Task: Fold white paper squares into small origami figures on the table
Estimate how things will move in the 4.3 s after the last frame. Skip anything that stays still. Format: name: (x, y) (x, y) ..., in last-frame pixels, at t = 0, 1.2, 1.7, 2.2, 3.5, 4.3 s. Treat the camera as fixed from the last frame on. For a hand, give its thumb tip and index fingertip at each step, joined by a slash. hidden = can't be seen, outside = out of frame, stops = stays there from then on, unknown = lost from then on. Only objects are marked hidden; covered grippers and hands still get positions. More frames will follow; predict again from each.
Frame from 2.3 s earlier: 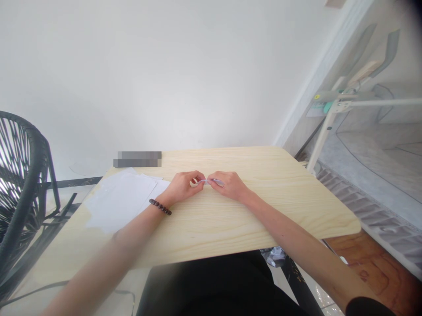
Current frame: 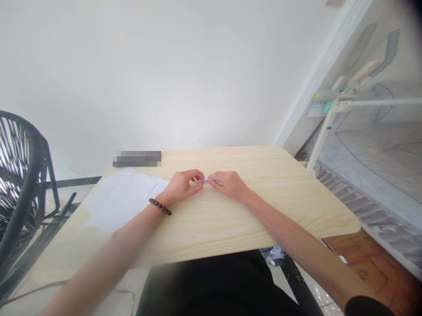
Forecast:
left hand: (201, 183)/(203, 181) (203, 182)/(203, 181) (203, 177)/(206, 176) (202, 181)/(206, 173) (198, 178)/(201, 177) (201, 184)/(205, 184)
right hand: (211, 182)/(208, 181) (212, 181)/(208, 182) (214, 176)/(211, 180) (217, 179)/(212, 172) (220, 178)/(214, 178) (216, 180)/(212, 178)

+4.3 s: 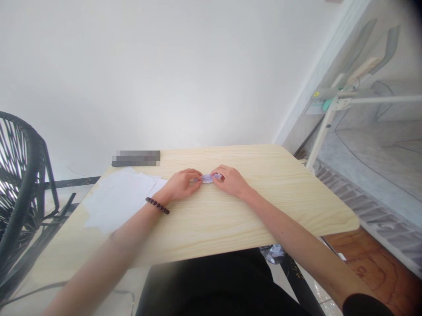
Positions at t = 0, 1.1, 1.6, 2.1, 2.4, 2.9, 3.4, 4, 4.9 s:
right hand: (215, 179)/(212, 177) (219, 180)/(212, 181) (213, 178)/(211, 179) (209, 184)/(208, 180) (208, 185)/(207, 181) (209, 186)/(207, 181) (209, 185)/(207, 182) (209, 185)/(207, 181) (215, 179)/(211, 181)

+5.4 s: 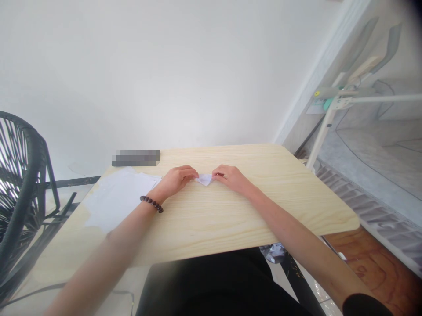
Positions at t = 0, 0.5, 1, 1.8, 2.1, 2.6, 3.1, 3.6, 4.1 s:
small white origami boat: (205, 179) (205, 180) (205, 180) (206, 176) (220, 163) (264, 150) (269, 151) stops
left hand: (194, 176)/(198, 180) (195, 176)/(200, 179) (197, 177)/(199, 178) (196, 176)/(197, 176) (198, 178)/(199, 174) (202, 181)/(205, 181) (202, 181)/(205, 181) (190, 179)/(194, 177) (154, 191)/(161, 176)
right hand: (216, 176)/(214, 178) (214, 177)/(212, 175) (214, 175)/(212, 177) (218, 171)/(216, 173) (233, 160)/(231, 162) (275, 151)/(273, 151) (280, 151)/(280, 150) (232, 162)/(229, 158) (206, 176)/(202, 173)

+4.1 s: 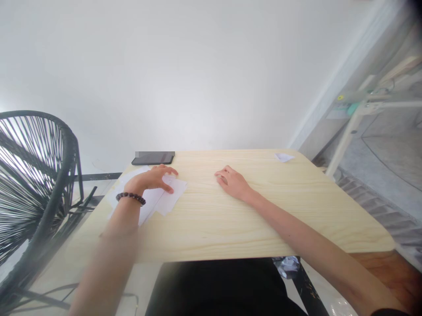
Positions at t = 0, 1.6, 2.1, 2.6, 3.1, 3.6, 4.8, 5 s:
white paper sheet: hidden (143, 196) (144, 196) (144, 195) (148, 190) (191, 192) (214, 179) (215, 178)
right hand: (220, 179)/(215, 176) (220, 180)/(216, 177) (220, 179)/(216, 177) (220, 179)/(216, 177) (220, 180)/(216, 177) (217, 183)/(214, 180) (228, 177)/(224, 175) (227, 180)/(222, 176)

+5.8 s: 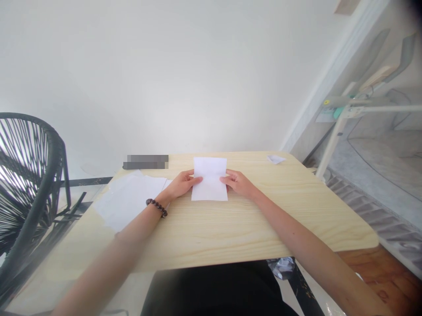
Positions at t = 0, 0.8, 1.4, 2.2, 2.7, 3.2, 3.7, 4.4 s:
white paper sheet: (210, 179) (209, 183) (209, 185) stops

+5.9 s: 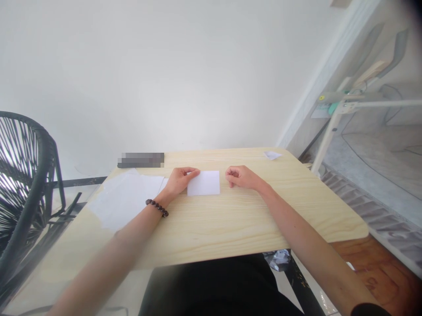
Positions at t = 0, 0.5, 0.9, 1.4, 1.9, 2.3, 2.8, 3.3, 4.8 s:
white paper sheet: (204, 183) (207, 190) (209, 192) (218, 187) (225, 182) (217, 188) (220, 187) (213, 190) (215, 190)
left hand: (200, 173)/(201, 175) (206, 178)/(206, 179) (207, 180)/(206, 182) (205, 180)/(203, 182) (200, 172)/(204, 175) (181, 158)/(208, 169) (180, 157)/(205, 162) (187, 160)/(209, 170) (201, 182)/(204, 182)
right hand: (228, 179)/(226, 180) (212, 179)/(210, 181) (212, 179)/(209, 183) (222, 174)/(220, 178) (229, 170)/(228, 174) (220, 176)/(220, 181) (223, 174)/(223, 180) (218, 178)/(217, 182) (223, 179)/(222, 184)

